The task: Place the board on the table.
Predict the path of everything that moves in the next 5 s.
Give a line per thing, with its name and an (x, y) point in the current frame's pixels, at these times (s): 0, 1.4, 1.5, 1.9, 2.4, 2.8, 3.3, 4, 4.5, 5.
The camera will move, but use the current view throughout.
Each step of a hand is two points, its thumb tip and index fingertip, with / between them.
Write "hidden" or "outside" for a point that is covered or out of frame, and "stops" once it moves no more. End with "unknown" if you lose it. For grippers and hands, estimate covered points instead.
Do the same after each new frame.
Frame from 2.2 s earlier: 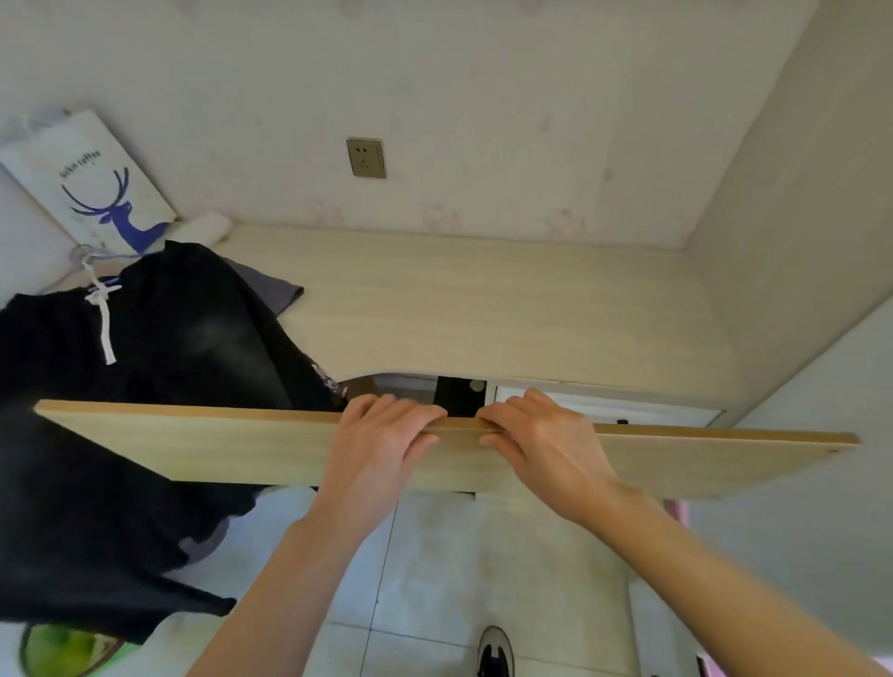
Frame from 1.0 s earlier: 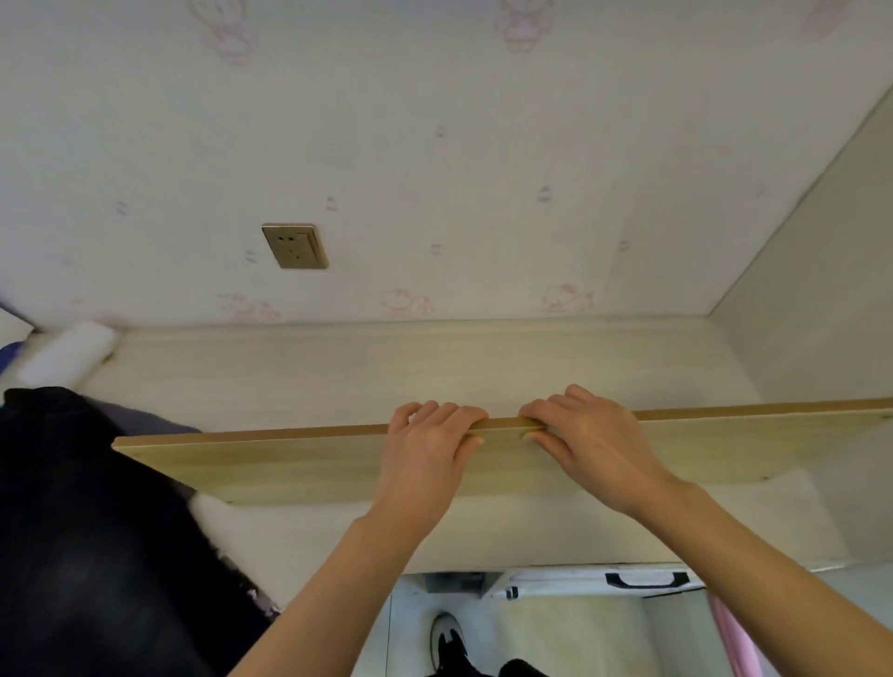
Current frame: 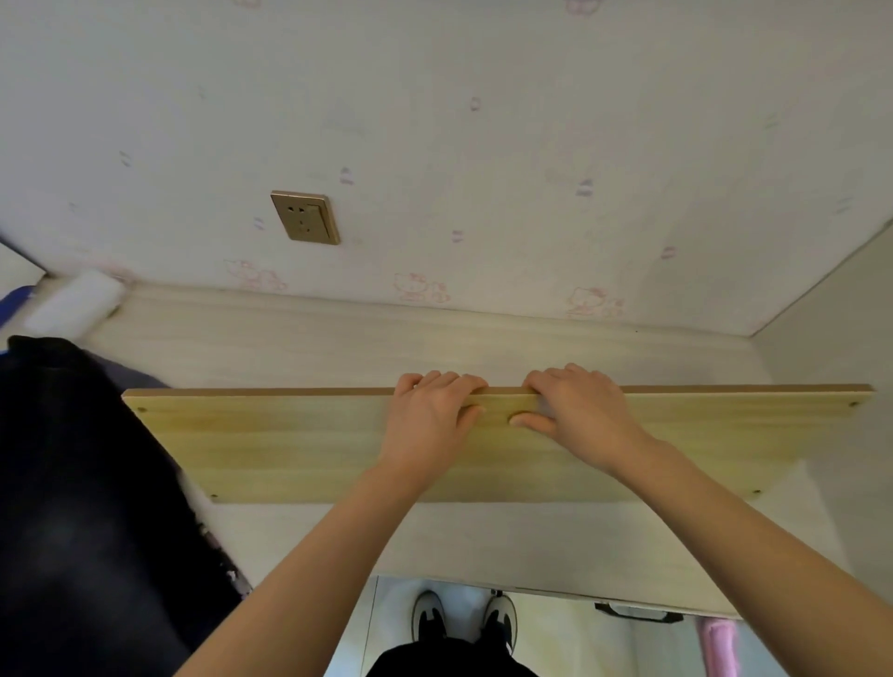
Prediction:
long wooden board: (495, 444) (464, 450) (466, 450) (466, 447) (468, 449) (471, 450) (445, 425) (430, 404) (437, 406) (448, 424)
left hand: (479, 403)/(482, 383) (413, 456)/(398, 412) (412, 457)/(398, 413) (409, 454)/(395, 413) (393, 464)/(379, 426) (382, 481)/(369, 443) (360, 451)/(349, 417) (354, 430)/(343, 398) (354, 425)/(343, 396) (398, 463)/(381, 428)
right hand: (507, 411)/(523, 390) (485, 423)/(501, 397) (484, 424)/(499, 397) (482, 417)/(498, 394) (514, 491)/(514, 454) (516, 496)/(518, 469) (488, 476)/(491, 442) (493, 442)/(508, 405) (500, 441)/(513, 404) (512, 479)/(523, 437)

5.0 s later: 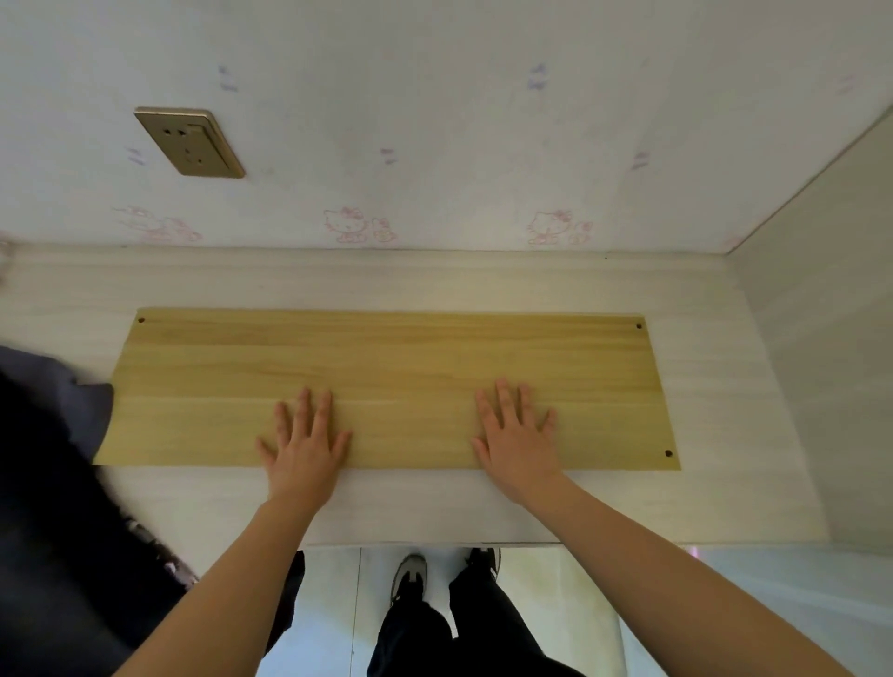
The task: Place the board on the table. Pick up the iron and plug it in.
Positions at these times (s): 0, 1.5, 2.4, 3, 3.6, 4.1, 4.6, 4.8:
long wooden board: (388, 387) (498, 547) hidden hidden hidden hidden hidden hidden
left hand: (347, 428)/(325, 391) outside outside outside outside outside outside outside
right hand: (473, 433)/(483, 386) outside outside unknown

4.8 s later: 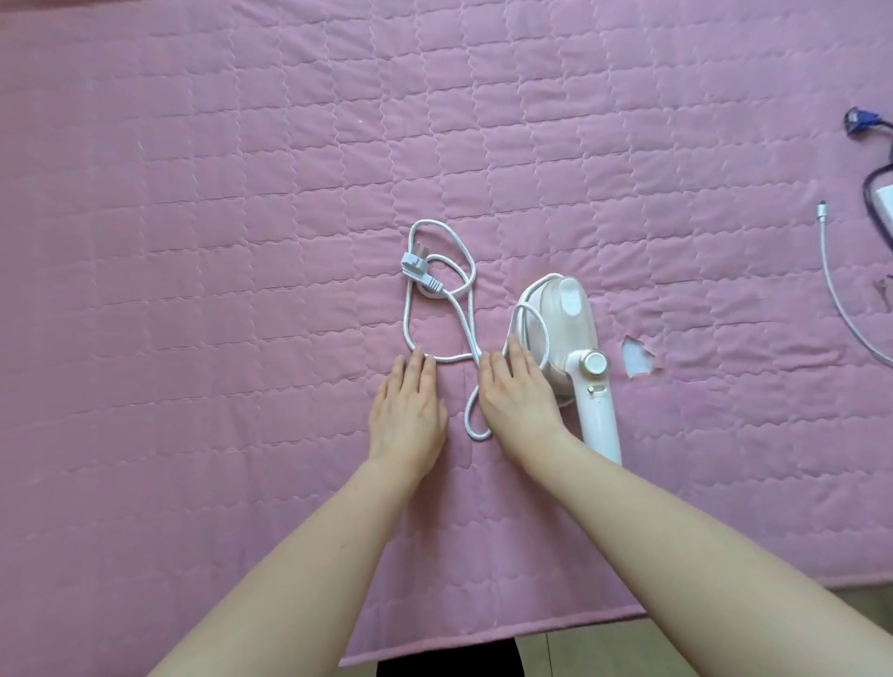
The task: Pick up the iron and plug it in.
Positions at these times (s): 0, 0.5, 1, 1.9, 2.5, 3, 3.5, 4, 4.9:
white oval iron rest pad: (536, 342) (536, 342) (536, 342) (536, 342) (536, 342) (536, 342) (536, 342) (536, 342) (546, 365)
white power cord with plug: (458, 318) (449, 371) (446, 382) (427, 441) (440, 456) (451, 442) (442, 426) (458, 391) (508, 383)
left hand: (435, 397)/(425, 350) (440, 351)/(391, 326) (419, 370)/(410, 349) (403, 430)/(406, 425) (409, 456)/(424, 439) (471, 443)/(468, 455) (437, 444)/(432, 453) (472, 391)/(485, 392) (536, 374)/(537, 376)
right hand: (500, 395)/(501, 371) (475, 450)/(454, 433) (479, 466)/(505, 402) (482, 514)/(478, 447) (476, 454)/(478, 447) (476, 437)/(475, 433) (482, 420)/(462, 382) (581, 416)/(621, 370) (619, 416)/(627, 415)

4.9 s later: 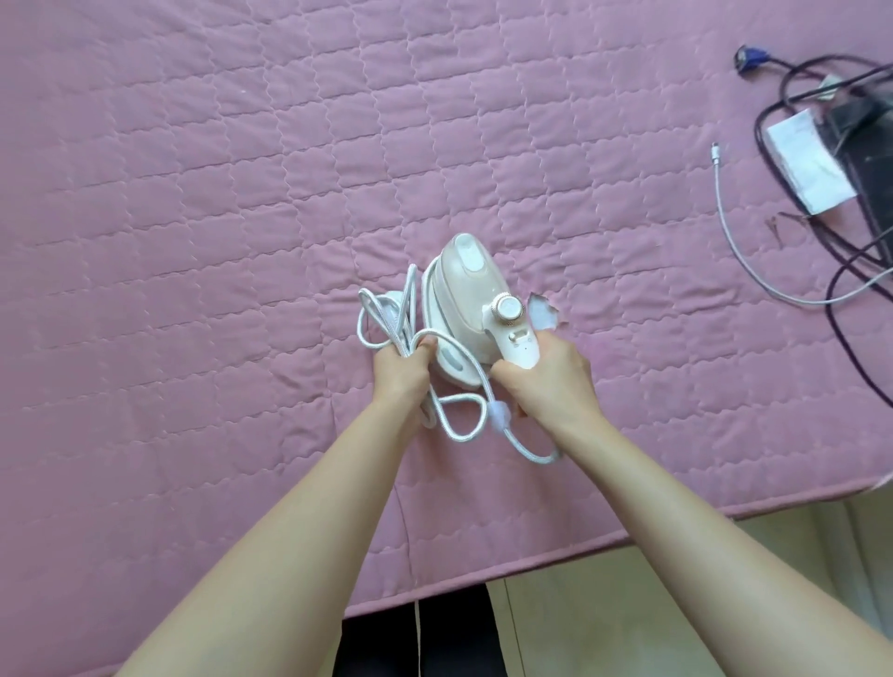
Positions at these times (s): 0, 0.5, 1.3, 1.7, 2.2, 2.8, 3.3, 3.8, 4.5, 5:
white handheld iron: (488, 307) (423, 329) hidden hidden hidden hidden hidden hidden hidden hidden
white oval iron rest pad: (445, 328) (302, 381) hidden hidden hidden hidden hidden hidden hidden hidden
white power cord with plug: (412, 349) (241, 472) hidden hidden hidden hidden hidden hidden hidden hidden
left hand: (435, 337)/(436, 339) (263, 453)/(274, 463) unknown
right hand: (502, 368)/(513, 367) (461, 478)/(487, 483) unknown

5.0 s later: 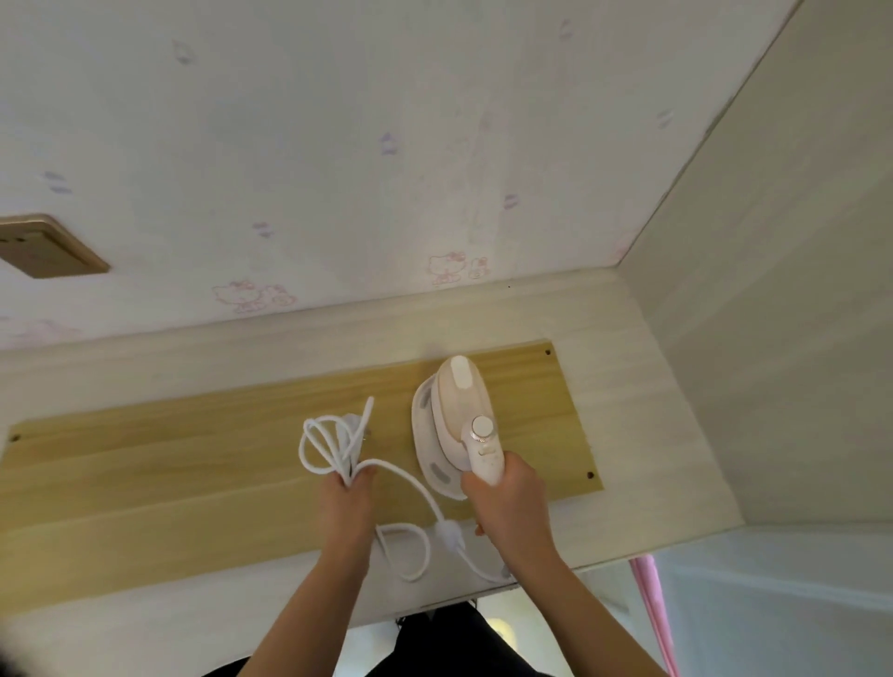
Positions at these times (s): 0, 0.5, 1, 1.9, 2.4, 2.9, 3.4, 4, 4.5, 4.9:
white handheld iron: (472, 423) (462, 431) (460, 431) (482, 420) (478, 406) (519, 420) stops
white power cord with plug: (356, 468) (326, 476) (326, 478) (316, 481) (253, 469) (198, 483) (63, 491) (71, 486) (118, 485) (118, 469)
left hand: (368, 464)/(367, 460) (340, 475)/(345, 482) (343, 475)/(350, 479) (355, 482)/(338, 476) (276, 464)/(275, 443) (196, 460)/(207, 427) (49, 472)/(58, 464) (73, 472)/(79, 482) (59, 450)/(70, 484) (56, 439)/(81, 447)
right hand: (464, 477)/(476, 475) (448, 490)/(459, 491) (451, 486)/(465, 485) (476, 479)/(486, 476) (402, 439)/(410, 406) (222, 527)/(261, 541) (392, 426)/(393, 454) (53, 470)/(76, 442) (121, 374)/(98, 391) (150, 360)/(130, 375)

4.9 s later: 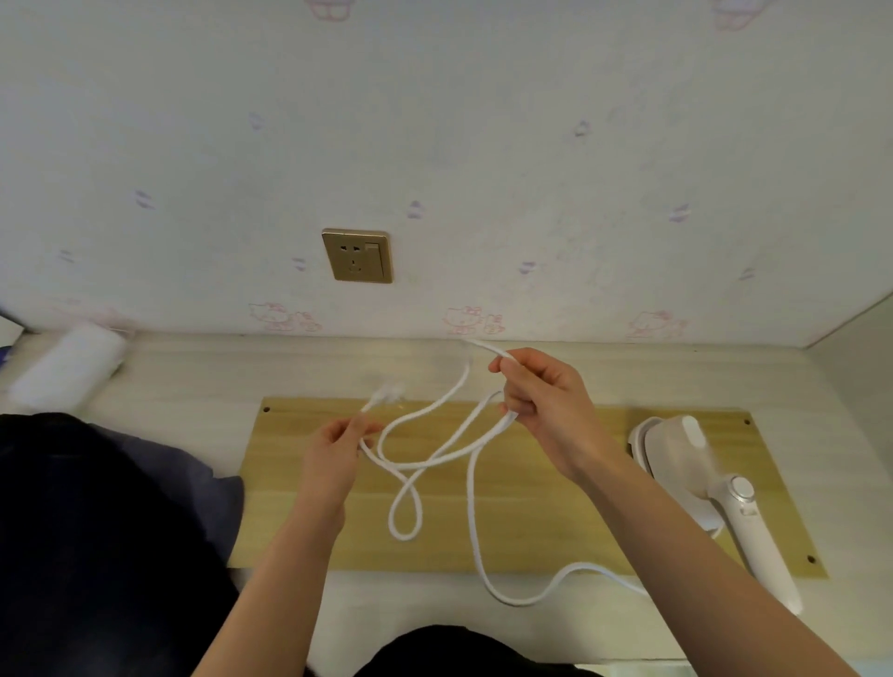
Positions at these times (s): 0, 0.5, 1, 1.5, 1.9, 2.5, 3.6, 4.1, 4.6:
white power cord with plug: (426, 454) (397, 449) (393, 454) (394, 445) (396, 426) (396, 423) (416, 415) stops
left hand: (364, 417)/(380, 428) (307, 366)/(315, 369) (357, 380)/(361, 382) (334, 329)/(338, 322) (345, 296)/(342, 275) (340, 283)/(340, 266) (336, 297)/(336, 284) (403, 434)/(407, 410) outside/(568, 634)
right hand: (503, 365)/(491, 374) (506, 419)/(507, 427) (370, 320)/(381, 321) (359, 312)/(363, 297) (360, 299)/(363, 281) (358, 285)/(359, 268) (371, 294)/(384, 280) (474, 426)/(477, 395) outside/(642, 632)

